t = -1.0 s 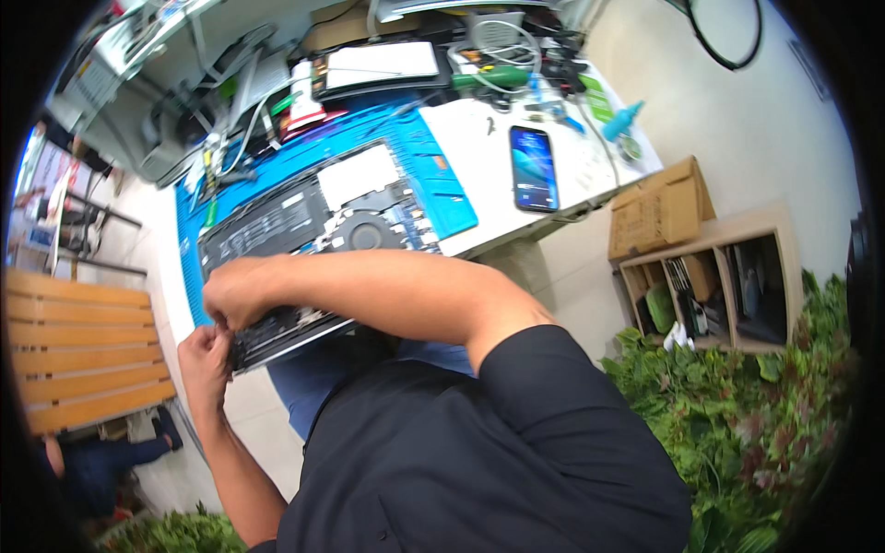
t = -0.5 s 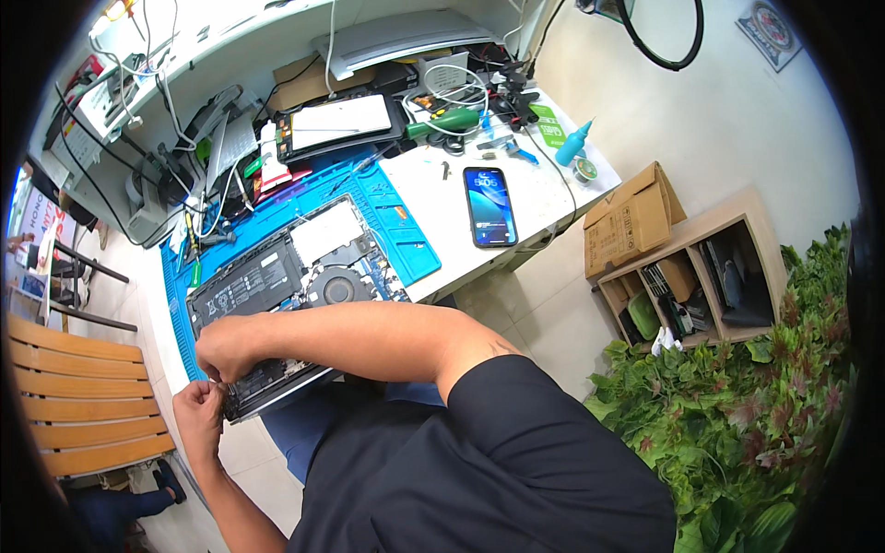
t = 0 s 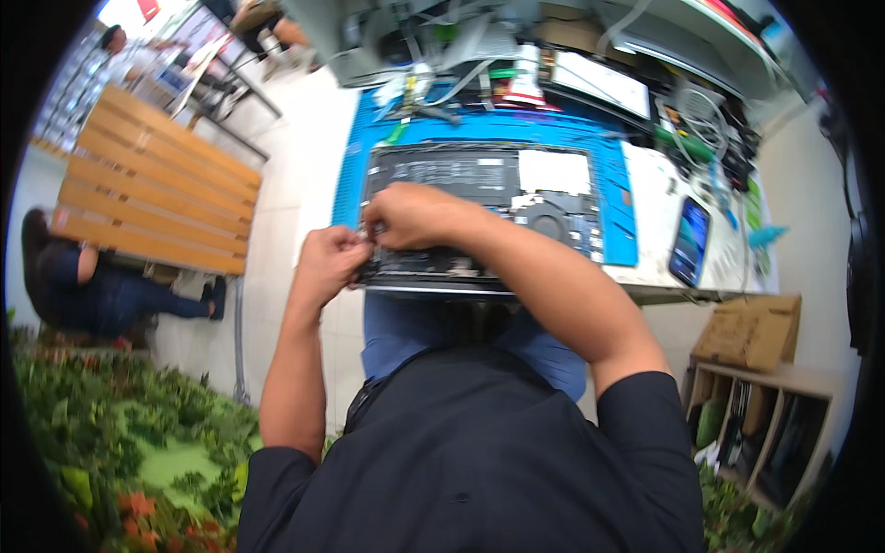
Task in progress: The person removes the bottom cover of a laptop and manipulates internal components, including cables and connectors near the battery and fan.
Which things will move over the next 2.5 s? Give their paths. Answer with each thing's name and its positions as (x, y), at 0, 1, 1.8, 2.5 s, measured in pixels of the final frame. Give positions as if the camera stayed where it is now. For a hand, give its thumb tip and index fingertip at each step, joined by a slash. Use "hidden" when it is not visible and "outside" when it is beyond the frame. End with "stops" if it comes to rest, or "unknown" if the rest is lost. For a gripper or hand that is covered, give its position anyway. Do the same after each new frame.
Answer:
left hand: (371, 244)/(364, 254) (351, 254)/(347, 266) (354, 266)/(338, 233) (354, 267)/(343, 229)
right hand: (383, 242)/(373, 235) (380, 252)/(375, 241) (356, 271)/(360, 261) (362, 283)/(368, 267)

